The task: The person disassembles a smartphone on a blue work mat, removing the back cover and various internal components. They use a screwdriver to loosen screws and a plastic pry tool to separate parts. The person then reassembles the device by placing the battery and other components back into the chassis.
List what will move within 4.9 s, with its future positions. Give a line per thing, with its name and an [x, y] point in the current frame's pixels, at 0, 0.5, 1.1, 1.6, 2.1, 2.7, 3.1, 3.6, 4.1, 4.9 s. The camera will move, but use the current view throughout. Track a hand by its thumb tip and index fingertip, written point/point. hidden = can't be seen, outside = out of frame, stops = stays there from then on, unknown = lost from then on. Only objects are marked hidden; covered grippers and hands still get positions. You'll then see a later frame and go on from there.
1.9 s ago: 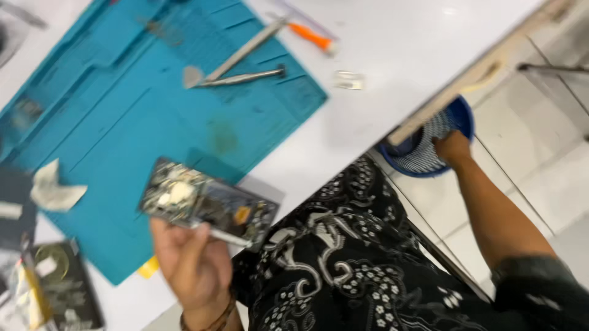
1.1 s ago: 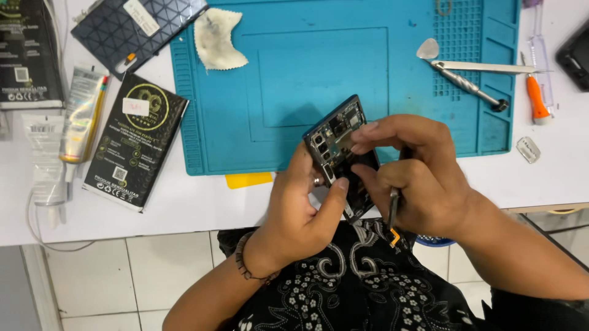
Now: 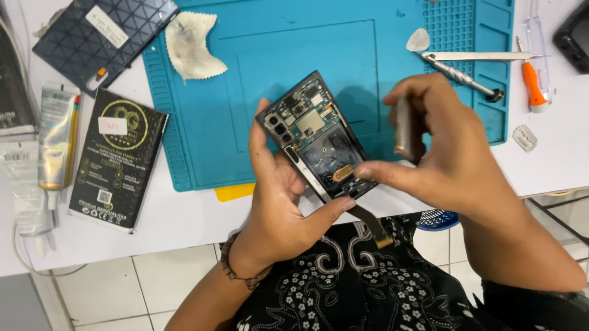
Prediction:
opened smartphone chassis: [318, 138] [308, 136] [306, 135] [306, 139] [309, 141] [315, 150] [315, 154] [315, 156] [312, 156] [307, 159]
silver phone battery: [406, 129] [360, 148] [330, 162] [326, 163] [322, 162] [323, 174] [324, 175] stops
left hand: [351, 202]/[269, 105] [345, 191]/[252, 110] [344, 192]/[254, 112] [339, 190]/[256, 115] [315, 178]/[262, 117] [300, 176]/[271, 119] [300, 175]/[283, 119] [297, 171]/[301, 153] [293, 170]/[298, 151] [307, 173]/[296, 149]
right hand: [361, 164]/[400, 113] [379, 148]/[372, 123] [349, 162]/[349, 140] [338, 157]/[357, 149] [335, 157]/[352, 149] [342, 168]/[353, 150] [342, 173]/[354, 152] [339, 176]/[354, 153] [337, 174]/[350, 155] [333, 178]/[345, 162]

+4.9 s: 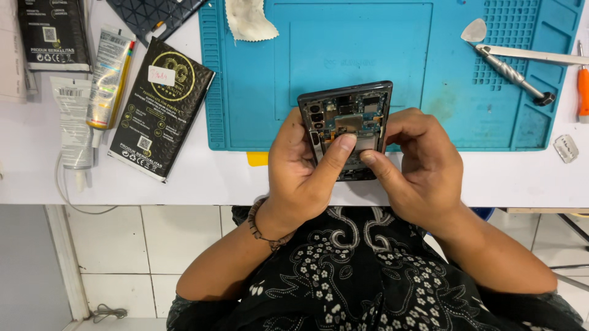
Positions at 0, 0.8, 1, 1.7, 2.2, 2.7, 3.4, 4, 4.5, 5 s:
opened smartphone chassis: [348, 129] [336, 137] [347, 132] [376, 118] [382, 121] [381, 123] [382, 127] [377, 128] [377, 129] [385, 132]
silver phone battery: [359, 151] [361, 157] [366, 155] [382, 145] hidden hidden hidden hidden hidden [388, 155]
left hand: [348, 141]/[340, 117] [333, 143]/[318, 122] [344, 136]/[330, 113] [379, 142]/[368, 111] [377, 144]/[372, 106] [374, 147]/[371, 108] [374, 146]/[370, 112] [370, 142]/[368, 111] [373, 140]/[361, 126] [367, 143]/[372, 125]
right hand: [370, 152]/[384, 138] [398, 159]/[398, 145] [388, 160]/[393, 146] [392, 131]/[398, 103] [387, 128]/[398, 110] [383, 132]/[395, 118] [383, 131]/[389, 123] [382, 130]/[392, 132] [385, 135]/[391, 133] [394, 133]/[403, 135]

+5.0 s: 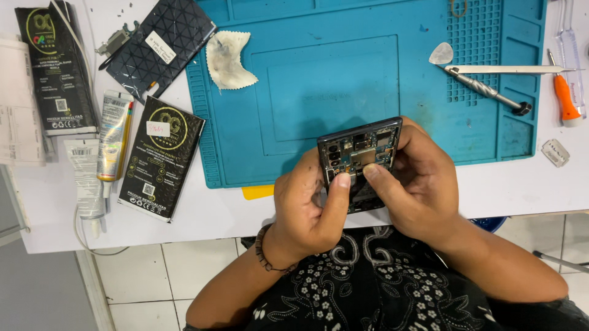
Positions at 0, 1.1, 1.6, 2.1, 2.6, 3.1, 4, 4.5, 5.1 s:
opened smartphone chassis: [360, 164] [360, 119] [337, 129] [338, 132] [347, 131] [347, 131] [347, 131] [347, 131] [355, 128]
silver phone battery: [364, 187] [376, 121] [352, 128] [350, 130] [361, 126] [361, 126] [361, 126] [361, 126] [366, 130]
dark phone back cover: [160, 48] [160, 48] [162, 38] [225, 97] [233, 148] [236, 141] [252, 135] stops
black and orange flex cable: hidden hidden hidden [151, 70] [151, 70] [156, 53] [269, 86] stops
thin black stylus: [110, 60] [110, 60] [110, 60] [110, 60] [110, 60] [110, 60] [128, 46] [168, 51] [495, 108]
left hand: [342, 177]/[347, 158] [142, 121]/[20, 73] [167, 84]/[110, 15] [167, 122]/[178, 110] [210, 176]/[217, 177] [191, 174]/[209, 164] [94, 76]/[107, 73] [154, 90]/[158, 96] [424, 163]/[409, 111]
right hand: [369, 163]/[378, 165] [360, 165]/[365, 88] [346, 167]/[347, 106] [343, 164]/[338, 112] [203, 43]/[187, 10] [164, 56]/[140, 35] [218, 46]/[198, 32] [185, 15]/[181, 12] [523, 90]/[570, 70]

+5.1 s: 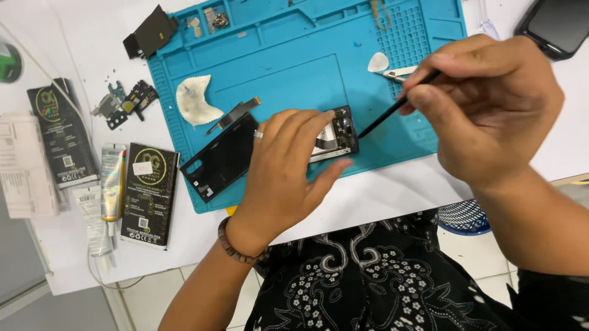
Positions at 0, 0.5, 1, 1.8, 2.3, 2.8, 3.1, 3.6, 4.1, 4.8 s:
opened smartphone chassis: [315, 138] [311, 139] [314, 140] [324, 144] [337, 142] [363, 135] [355, 142] [365, 140] [360, 141] [358, 144]
silver phone battery: [325, 138] [312, 137] [307, 141] [314, 148] [327, 146] [365, 131] [360, 137] [369, 138] [364, 140] [358, 139]
thin black stylus: [400, 103] [446, 123] [432, 129] [377, 151] hidden hidden hidden hidden hidden hidden
small blue circuit board: [116, 91] [116, 91] [116, 91] [116, 91] [116, 91] [116, 91] [116, 91] [116, 89] [116, 88] [110, 77]
left hand: [350, 160]/[333, 118] [342, 155]/[339, 98] [351, 153]/[328, 98] [360, 160]/[312, 105] [369, 158]/[326, 102] [353, 179]/[324, 102] [321, 177]/[301, 126] [145, 116]/[109, 98] [119, 92]/[107, 90] [102, 84]/[88, 80]
right hand: [413, 85]/[441, 63] [454, 120]/[481, 90] [451, 118]/[496, 104] [362, 164]/[380, 145] [372, 162]/[396, 144] [402, 141]/[412, 105] [398, 149]/[406, 107] [392, 170]/[410, 112] [396, 161]/[404, 109] [424, 134]/[432, 92]

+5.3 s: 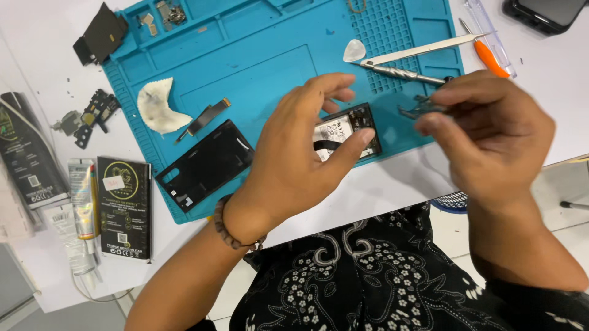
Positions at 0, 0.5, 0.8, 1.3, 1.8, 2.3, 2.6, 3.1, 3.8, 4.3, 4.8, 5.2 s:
opened smartphone chassis: [339, 140] [335, 144] [333, 137] [342, 178] [340, 182] [341, 185] [341, 186] [342, 185] [343, 185] [342, 186] [339, 183] [339, 181]
silver phone battery: [335, 136] [341, 139] [331, 138] [350, 185] [344, 187] [345, 189] [345, 188] [345, 188] [346, 190] [343, 191] [340, 189] [340, 186]
small blue circuit board: [421, 109] [420, 111] [397, 125] [341, 144] [331, 151] [329, 153] [334, 152] [336, 150] [330, 151] [334, 155] [335, 154] [339, 153]
left hand: [363, 132]/[354, 97] [356, 157]/[334, 128] [357, 151]/[329, 124] [336, 162]/[346, 136] [323, 170]/[326, 128] [324, 170]/[327, 130] [326, 171]/[328, 143] [327, 165]/[330, 149] [324, 161]/[309, 180] [322, 166]/[305, 184] [320, 164]/[306, 181] [321, 161]/[319, 175]
right hand: [421, 117]/[435, 101] [429, 117]/[433, 101] [397, 141]/[409, 119] [355, 150]/[358, 132] [346, 148]/[344, 140] [347, 147]/[337, 146] [341, 152]/[355, 143] [339, 146]/[356, 132] [340, 147]/[350, 141] [335, 158]/[344, 144] [340, 153]/[336, 140] [348, 154]/[338, 135]

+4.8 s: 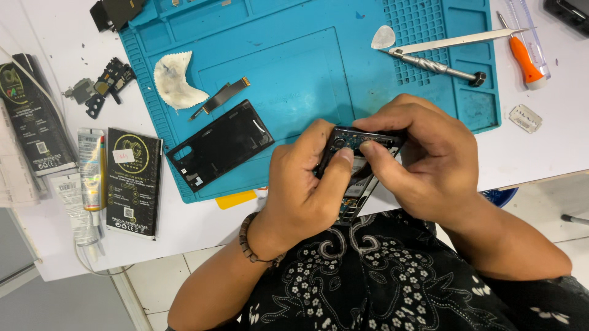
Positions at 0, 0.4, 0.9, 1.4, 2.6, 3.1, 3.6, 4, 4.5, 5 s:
opened smartphone chassis: [357, 173] [357, 171] [359, 170] [368, 139] [349, 134] stops
silver phone battery: [359, 178] [359, 176] [365, 175] [366, 138] [360, 131] stops
small blue circuit board: [359, 142] [363, 141] [373, 136] [402, 125] [383, 134] stops
black speaker module: [115, 74] [115, 74] [115, 74] [115, 74] hidden [104, 75] [270, 80] [268, 90] [278, 91] [280, 90]
left hand: [343, 151]/[327, 167] [344, 147]/[340, 162] [357, 148]/[349, 159] [356, 184]/[349, 117] unknown
right hand: [364, 141]/[361, 127] [372, 142]/[363, 122] [373, 132]/[367, 126] [415, 115]/[415, 91] [400, 151]/[399, 81] [447, 101]/[446, 69] [343, 105]/[343, 92] [333, 81]/[329, 60] [293, 87]/[286, 80] [295, 82]/[294, 81]

